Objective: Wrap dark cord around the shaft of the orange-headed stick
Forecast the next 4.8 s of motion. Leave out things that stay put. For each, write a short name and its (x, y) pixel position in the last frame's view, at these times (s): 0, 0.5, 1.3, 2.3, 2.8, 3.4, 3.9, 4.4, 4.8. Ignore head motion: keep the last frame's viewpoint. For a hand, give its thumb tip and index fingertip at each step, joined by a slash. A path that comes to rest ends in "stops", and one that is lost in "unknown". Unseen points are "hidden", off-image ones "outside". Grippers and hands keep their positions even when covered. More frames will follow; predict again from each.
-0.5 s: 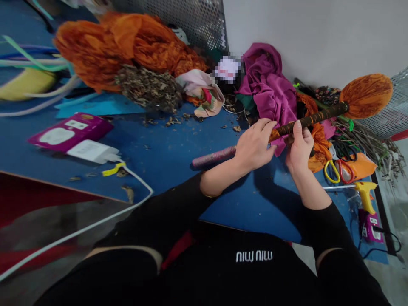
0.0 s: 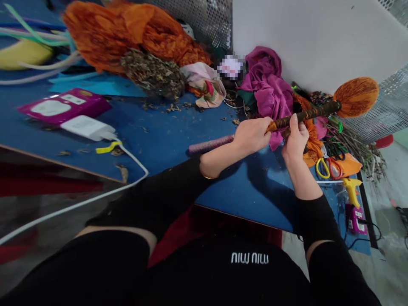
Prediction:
wrapped stick with orange fabric head: (279, 124) (278, 124) (275, 117) (274, 135) (275, 136) (271, 139) (268, 139) (265, 132) (260, 129)
thin dark cord: (291, 120) (290, 120) (288, 120) (292, 114) (290, 113) (284, 111) (283, 117) (308, 117) (343, 123)
left hand: (267, 132)/(270, 125) (271, 131)/(271, 129) (266, 125)/(272, 117) (266, 139)/(271, 134) (269, 140)/(272, 141) (270, 141)/(269, 141) (269, 142)/(276, 135) (264, 135)/(272, 129) (257, 132)/(264, 128)
right hand: (294, 111)/(294, 127) (294, 111)/(293, 127) (293, 114)/(285, 124) (296, 113)/(286, 114) (294, 115)/(280, 115) (284, 111)/(276, 114) (279, 111)/(276, 118) (309, 114)/(308, 123) (350, 121)/(349, 121)

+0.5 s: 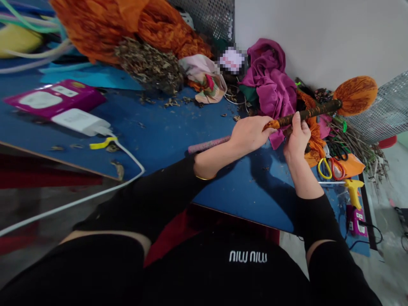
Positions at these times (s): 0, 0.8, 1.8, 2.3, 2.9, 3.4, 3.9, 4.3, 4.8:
wrapped stick with orange fabric head: (280, 122) (278, 115) (276, 133) (278, 134) (273, 138) (270, 137) (267, 130) (262, 127) (275, 116)
thin dark cord: (294, 118) (292, 118) (296, 112) (295, 111) (288, 109) (286, 115) (313, 116) (348, 123) (323, 120)
left hand: (273, 130)/(273, 127) (268, 123)/(275, 115) (268, 137)/(273, 132) (271, 138)/(274, 139) (272, 140)/(271, 139) (272, 140)/(279, 133) (266, 133)/(274, 128) (259, 130)/(266, 126) (273, 116)/(268, 112)
right hand: (298, 109)/(296, 126) (297, 112)/(289, 122) (301, 112)/(290, 112) (298, 114)/(284, 113) (288, 108)/(279, 111) (283, 109)/(279, 116) (314, 113)/(313, 122) (357, 121)/(355, 121) (318, 120)/(316, 121)

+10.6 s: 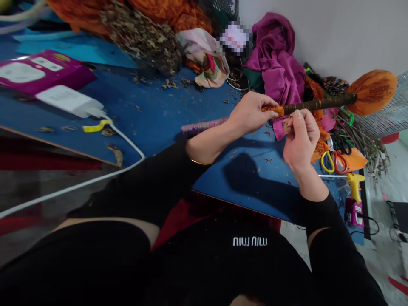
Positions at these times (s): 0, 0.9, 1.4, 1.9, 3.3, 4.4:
wrapped stick with orange fabric head: (286, 110) (282, 117) (276, 122) (272, 122) (274, 109) (284, 107)
thin dark cord: (293, 112) (303, 99) (292, 102) (291, 105) hidden (296, 110)
left hand: (276, 115)/(281, 112) (274, 121)/(278, 116) (272, 124)/(277, 122) (274, 125)/(283, 120) (263, 114)/(269, 108) (276, 113)/(281, 110)
right hand: (296, 111)/(279, 117) (307, 102)/(288, 105) (293, 102)/(284, 113) (293, 100)/(285, 113) unknown

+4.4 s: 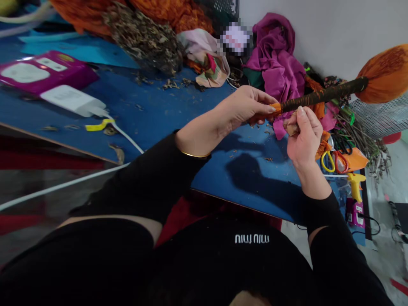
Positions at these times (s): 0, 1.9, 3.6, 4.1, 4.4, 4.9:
wrapped stick with orange fabric head: (284, 106) (275, 124) (281, 104) (285, 99) (285, 108) (288, 112)
thin dark cord: (296, 110) (292, 105) hidden (286, 109) (300, 110) (291, 116)
left hand: (276, 113)/(281, 110) (273, 125)/(276, 122) (270, 109)/(274, 106) (274, 109)/(280, 103) (276, 117)/(282, 113) (276, 122)/(284, 118)
right hand: (300, 112)/(280, 114) (295, 102)/(281, 110) unknown

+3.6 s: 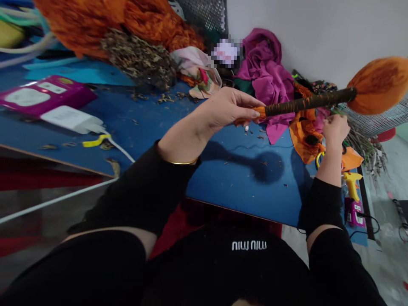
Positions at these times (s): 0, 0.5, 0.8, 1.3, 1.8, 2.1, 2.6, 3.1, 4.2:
wrapped stick with orange fabric head: (271, 110) (274, 105) (275, 114) (278, 116) (275, 120) (274, 123) (273, 122) (274, 120) (267, 130)
thin dark cord: hidden (274, 114) (286, 114) (278, 120) (285, 114) (285, 116) (287, 115) (287, 117) (283, 111)
left hand: (260, 115)/(264, 112) (264, 114)/(270, 109) (267, 122)/(272, 118) (267, 127)/(275, 122) (269, 128)/(271, 126) (265, 130)/(271, 129) (265, 128)/(271, 129) (265, 126)/(270, 125) (266, 133)/(268, 126)

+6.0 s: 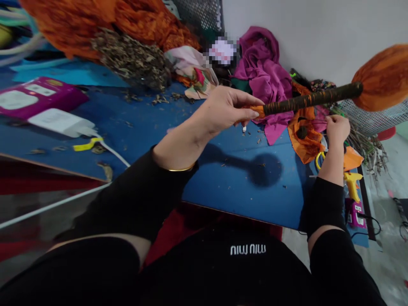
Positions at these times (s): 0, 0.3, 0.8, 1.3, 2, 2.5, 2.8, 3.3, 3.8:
wrapped stick with orange fabric head: (270, 108) (270, 105) (270, 104) (272, 110) (271, 115) (272, 126) (268, 129) (261, 130) (259, 128)
thin dark cord: (325, 117) (275, 126) (283, 116) (282, 120) (295, 109) (288, 107) (284, 107) (282, 109) (287, 108)
left hand: (257, 115)/(264, 107) (258, 113)/(265, 107) (261, 114)/(266, 109) (263, 119)/(267, 116) (263, 124)/(266, 124) (264, 132)/(269, 133) (268, 130)/(268, 130) stops
right hand: (324, 110)/(317, 120) (274, 112)/(272, 107) (291, 118)/(275, 127) (286, 113)/(278, 130) (297, 110)/(284, 125) (290, 110)/(277, 120) (285, 107)/(273, 115) (285, 103)/(274, 116) (290, 103)/(285, 118)

